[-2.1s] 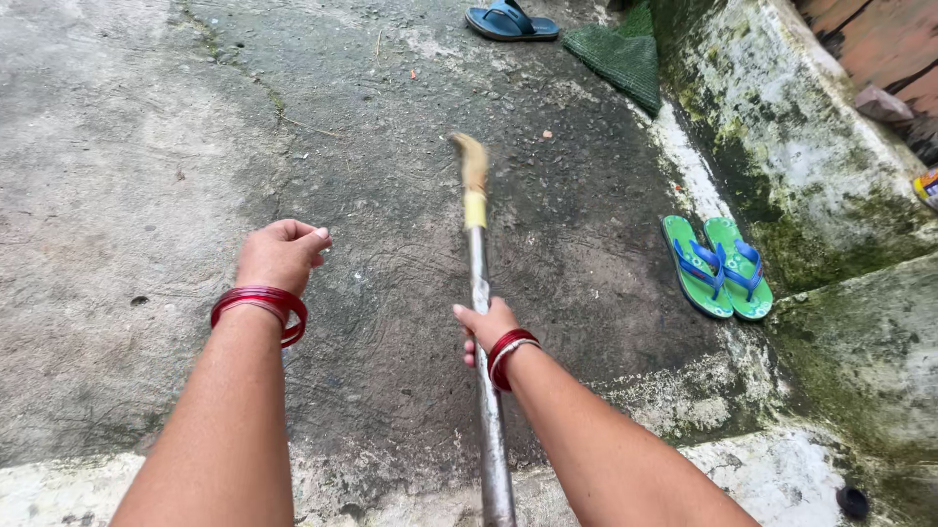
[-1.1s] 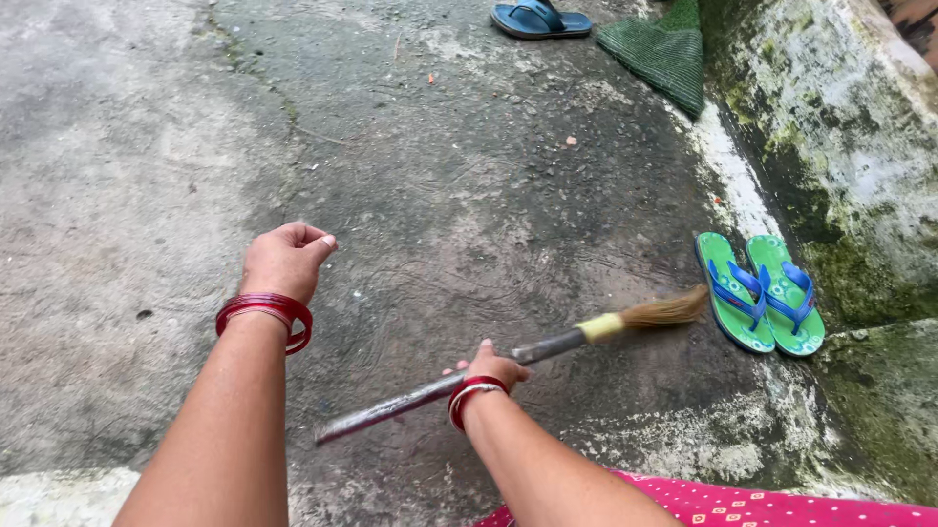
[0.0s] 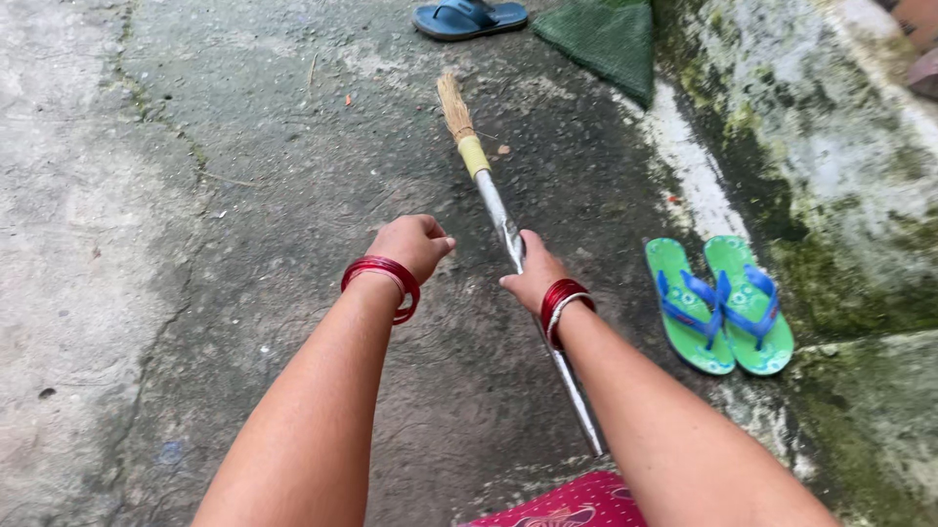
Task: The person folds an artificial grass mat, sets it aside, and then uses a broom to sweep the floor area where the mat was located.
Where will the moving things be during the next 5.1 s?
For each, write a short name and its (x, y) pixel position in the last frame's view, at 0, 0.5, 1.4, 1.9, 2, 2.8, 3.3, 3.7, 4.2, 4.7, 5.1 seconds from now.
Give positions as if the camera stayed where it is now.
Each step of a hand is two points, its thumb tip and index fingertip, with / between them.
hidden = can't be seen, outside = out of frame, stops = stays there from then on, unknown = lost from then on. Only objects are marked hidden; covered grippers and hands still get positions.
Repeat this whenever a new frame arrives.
straw broom with metal handle: (513, 249) (417, 227) (404, 128) (497, 123) (503, 131) (533, 199) (539, 199) (544, 191) (560, 180) (532, 188) (494, 197)
pair of green flip-flops with blue straps: (718, 305) (718, 305) (718, 305) (718, 305) (718, 305) (727, 312) (702, 162) (647, 209) (454, 138) (439, 144) (439, 144)
left hand: (449, 241)/(438, 239) (423, 226)/(415, 226) (425, 141)/(429, 151) (511, 143)/(503, 149) (520, 160)/(509, 165) (534, 223)/(516, 204) (554, 209)/(543, 193) (544, 185)/(536, 176) (485, 129)/(478, 128) (527, 207)/(509, 202) (521, 217)/(500, 210)
right hand: (502, 282)/(524, 230) (470, 283)/(453, 218) (448, 193)/(438, 137) (554, 179)/(562, 175) (578, 207)/(590, 200) (717, 320)/(749, 311) (728, 202)/(739, 183) (655, 226)/(650, 232) (494, 178)/(519, 152) (535, 240)/(531, 239) (508, 241)/(524, 227)

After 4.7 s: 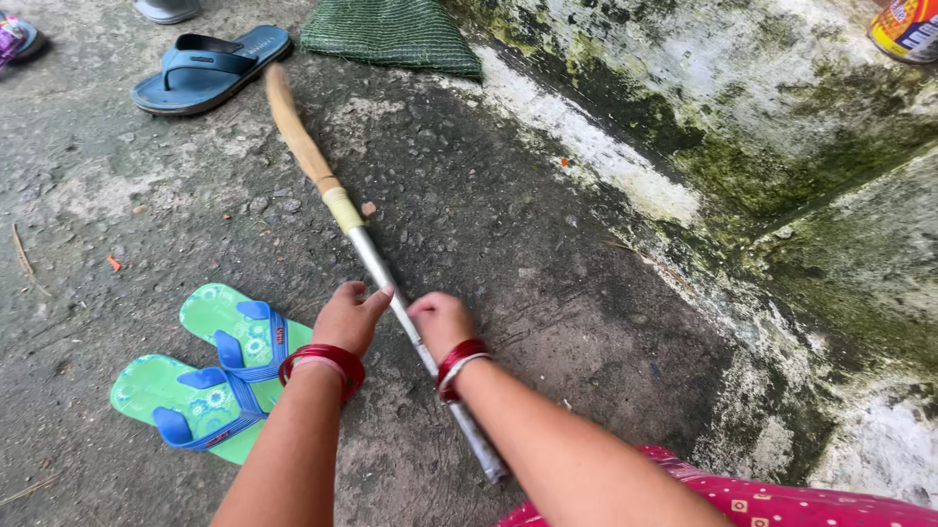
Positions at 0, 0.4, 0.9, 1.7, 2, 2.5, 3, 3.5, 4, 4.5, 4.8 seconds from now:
straw broom with metal handle: (381, 278) (342, 310) (306, 308) (473, 359) (372, 321) (517, 340) (553, 325) (574, 310) (626, 360) (440, 291) (478, 309)
left hand: (387, 290)/(361, 288) (387, 299)/(356, 297) (356, 325)/(328, 314) (459, 375)/(450, 360) (399, 311)/(391, 308) (494, 336)/(489, 328) (491, 327)/(484, 333) (513, 322)/(507, 326) (592, 355)/(581, 352) (457, 299)/(438, 281) (479, 334)/(468, 291)
right hand: (420, 312)/(414, 310) (394, 338)/(398, 305) (379, 307)/(382, 289) (387, 206)/(374, 189) (398, 202)/(383, 186) (411, 203)/(394, 189) (418, 214)/(401, 202) (426, 207)/(409, 194) (439, 211)/(420, 199) (435, 227)/(421, 213) (505, 223)/(496, 211)

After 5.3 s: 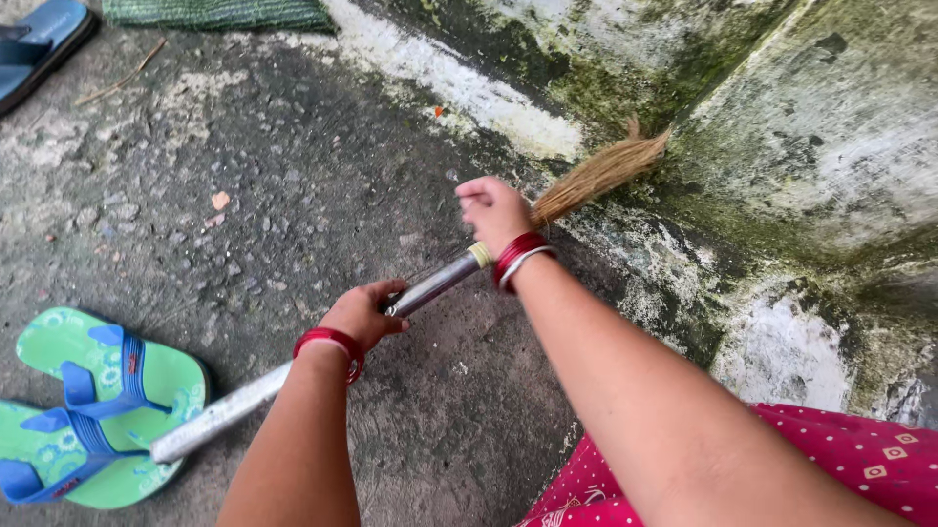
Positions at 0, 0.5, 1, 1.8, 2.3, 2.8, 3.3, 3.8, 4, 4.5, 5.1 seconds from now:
straw broom with metal handle: (418, 296) (408, 306) (407, 308) (376, 287) (372, 281) (403, 292) (409, 288) (418, 289) (422, 298) (393, 225) (448, 212)
small round black cap: (873, 344) (873, 344) (873, 344) (873, 344) (873, 344) (631, 371) (748, 212) (726, 208) (730, 211) (753, 243) (753, 243)
left hand: (405, 328)/(407, 285) (389, 336)/(409, 296) (394, 323)/(413, 296) (362, 288)/(368, 276) (369, 279)/(376, 268) (385, 311)/(380, 299) (395, 320)/(384, 303) (402, 340)/(388, 311) (407, 333)/(395, 301) (391, 191)/(379, 197) (307, 192)/(280, 193)
right hand: (466, 203)/(460, 197) (587, 276)/(591, 273) (628, 371)/(626, 358) (507, 238)/(514, 229) (584, 283)/(589, 267) (623, 392)/(629, 344) (702, 234)/(737, 212) (687, 232)/(705, 213) (676, 210)/(696, 195) (456, 306)/(460, 246) (474, 283)/(477, 201)

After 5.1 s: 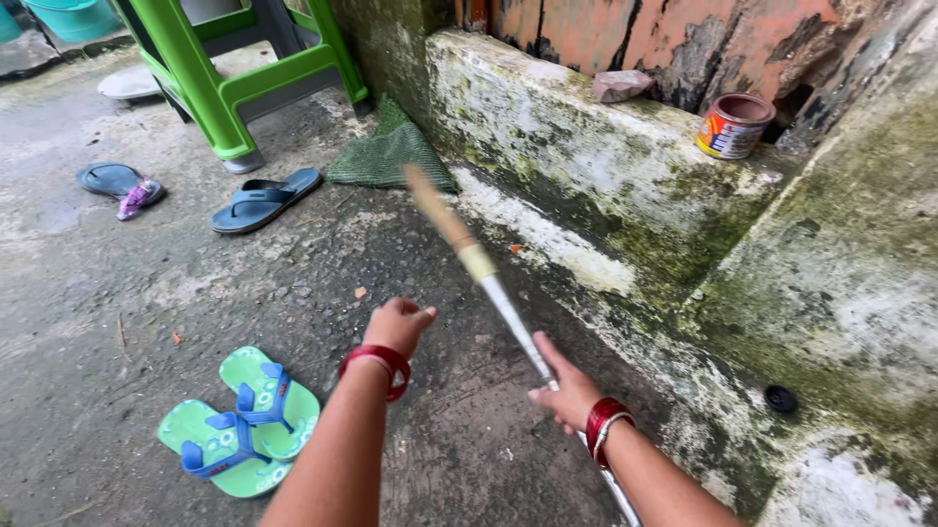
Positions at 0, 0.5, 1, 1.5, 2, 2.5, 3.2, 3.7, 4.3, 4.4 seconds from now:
straw broom with metal handle: (525, 340) (571, 343) (569, 333) (512, 342) (509, 362) (436, 337) (386, 302) (201, 376) (256, 378) (244, 356)
left hand: (431, 312)/(412, 311) (400, 317)/(381, 316) (425, 320)/(406, 315) (444, 314)/(430, 317) (468, 319)/(455, 302) (395, 314)/(389, 320) (402, 327)/(385, 291) (225, 376)/(219, 379) (283, 375)/(280, 363) (267, 365)/(255, 352)
right hand: (539, 399)/(548, 334) (554, 399)/(576, 335) (548, 378)/(563, 315) (505, 389)/(521, 321) (454, 415)/(512, 380) (434, 416)/(463, 371) (382, 396)/(397, 355) (433, 334)/(435, 312) (457, 331)/(458, 311) (453, 331)/(454, 311)

